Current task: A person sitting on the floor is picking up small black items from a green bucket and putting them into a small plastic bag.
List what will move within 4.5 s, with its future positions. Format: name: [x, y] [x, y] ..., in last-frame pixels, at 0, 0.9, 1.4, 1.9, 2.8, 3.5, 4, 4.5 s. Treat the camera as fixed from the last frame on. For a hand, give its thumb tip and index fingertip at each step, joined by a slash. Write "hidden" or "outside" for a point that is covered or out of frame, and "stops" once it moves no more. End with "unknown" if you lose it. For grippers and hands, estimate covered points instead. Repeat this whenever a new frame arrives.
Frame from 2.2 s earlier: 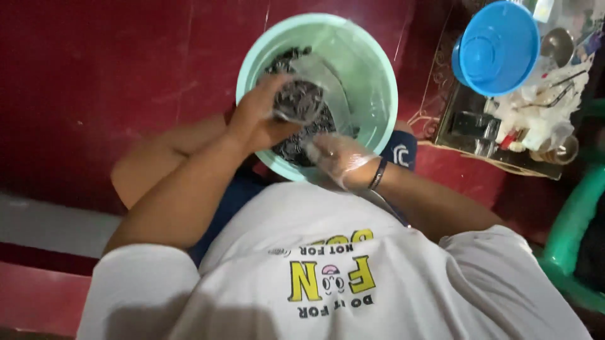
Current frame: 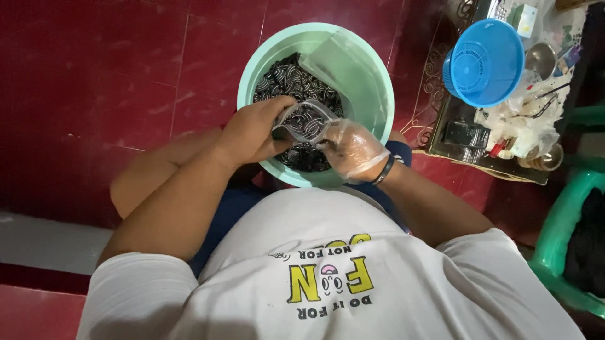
left hand: [292, 145]/[294, 96] [291, 149]/[295, 107] [291, 147]/[294, 104] [289, 150]/[293, 105] [290, 147]/[291, 102] [292, 149]/[293, 102] [287, 151]/[291, 108] [297, 142]/[298, 107]
right hand: [322, 146]/[322, 147] [344, 139]/[337, 135] [351, 120]/[347, 115] [314, 145]/[322, 145] [309, 142]/[328, 146] [311, 120]/[309, 111] [309, 133]/[307, 123] [293, 147]/[307, 137]

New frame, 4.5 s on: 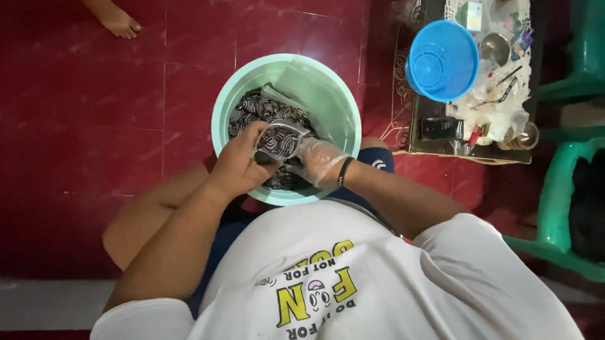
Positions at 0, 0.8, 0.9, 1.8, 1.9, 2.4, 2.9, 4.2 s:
right hand: [278, 168]/[291, 155] [295, 170]/[292, 163] [295, 170]/[291, 164] [304, 173]/[297, 166] [297, 174]/[298, 166] [296, 171]/[308, 167] [292, 175]/[296, 171] [294, 171]/[284, 168]

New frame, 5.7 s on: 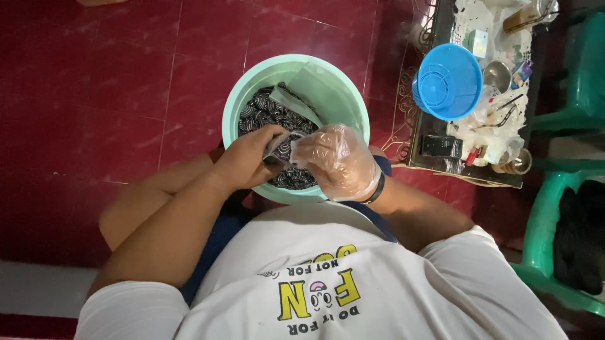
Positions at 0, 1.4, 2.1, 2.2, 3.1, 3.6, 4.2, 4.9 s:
small clear plastic bag of black striped snacks: [283, 148] [284, 134] [289, 137] stops
right hand: [311, 144]/[292, 150] [297, 178]/[303, 169] [315, 165]/[307, 166] [325, 154]/[322, 161] [314, 158]/[318, 159] [293, 168]/[302, 132] [299, 173]/[308, 165] [303, 176]/[303, 178]

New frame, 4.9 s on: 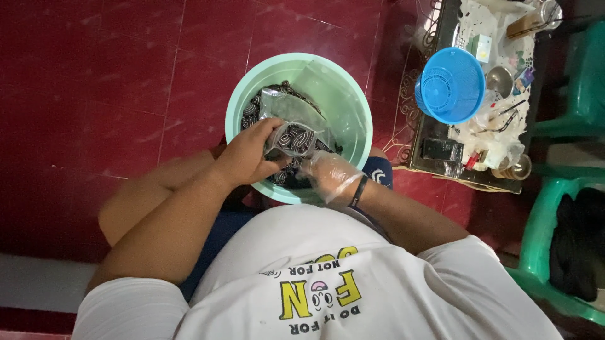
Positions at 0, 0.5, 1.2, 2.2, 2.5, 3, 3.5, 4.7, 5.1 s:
right hand: [305, 176]/[305, 178] [340, 164]/[323, 160] [327, 172]/[318, 160] [292, 177]/[298, 173] [295, 174]/[298, 171] [298, 173]/[298, 170] [293, 173]/[300, 176] [317, 196]/[304, 188] [316, 162]/[306, 162]

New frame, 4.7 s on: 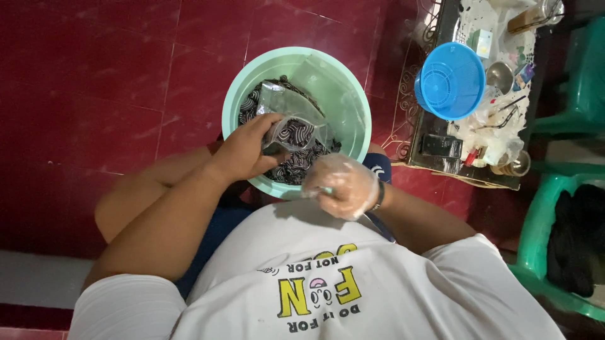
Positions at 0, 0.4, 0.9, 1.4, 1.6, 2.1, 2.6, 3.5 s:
right hand: [315, 193]/[302, 186] [314, 159]/[304, 159] [321, 150]/[308, 147] [299, 193]/[305, 197] [307, 198]/[304, 168] [297, 176]/[292, 163] [298, 180]/[298, 172] [297, 179]/[299, 171]

